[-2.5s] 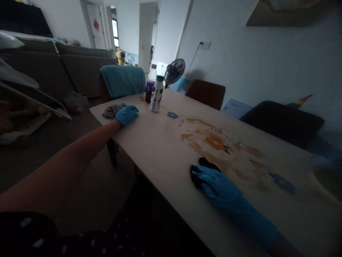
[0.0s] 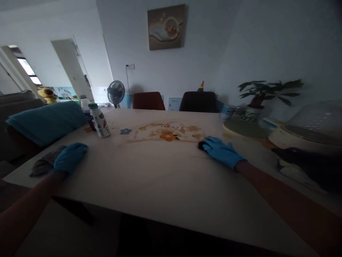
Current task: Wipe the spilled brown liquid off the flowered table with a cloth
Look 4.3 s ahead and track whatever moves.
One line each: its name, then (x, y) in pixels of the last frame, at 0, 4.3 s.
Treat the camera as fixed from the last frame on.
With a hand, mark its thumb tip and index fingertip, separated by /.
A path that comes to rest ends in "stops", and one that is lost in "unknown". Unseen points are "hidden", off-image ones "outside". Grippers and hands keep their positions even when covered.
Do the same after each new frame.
dark cloth: (204, 146) (193, 134)
right hand: (203, 144)/(201, 141) (190, 132)/(191, 133)

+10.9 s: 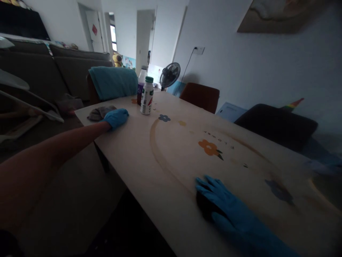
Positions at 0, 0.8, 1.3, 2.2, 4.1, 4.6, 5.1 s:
dark cloth: (207, 203) (153, 128) (153, 123) (203, 198) (197, 127) (175, 145) (199, 150)
right hand: (208, 210)/(199, 185) (151, 126)/(153, 124) (151, 122)/(150, 121) (202, 202)/(198, 182) (195, 124)/(196, 125) (171, 140)/(167, 136) (208, 144)/(202, 138)

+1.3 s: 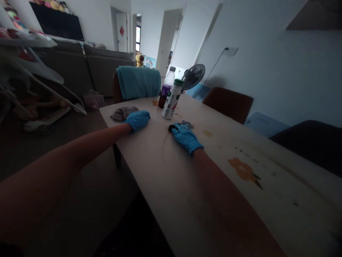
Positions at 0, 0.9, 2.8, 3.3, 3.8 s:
dark cloth: (174, 129) (234, 236) (224, 140) (199, 159) (228, 170)
right hand: (172, 128)/(171, 126) (232, 242)/(227, 211) (223, 137)/(223, 138) (195, 153)/(190, 147) (242, 166)/(233, 156)

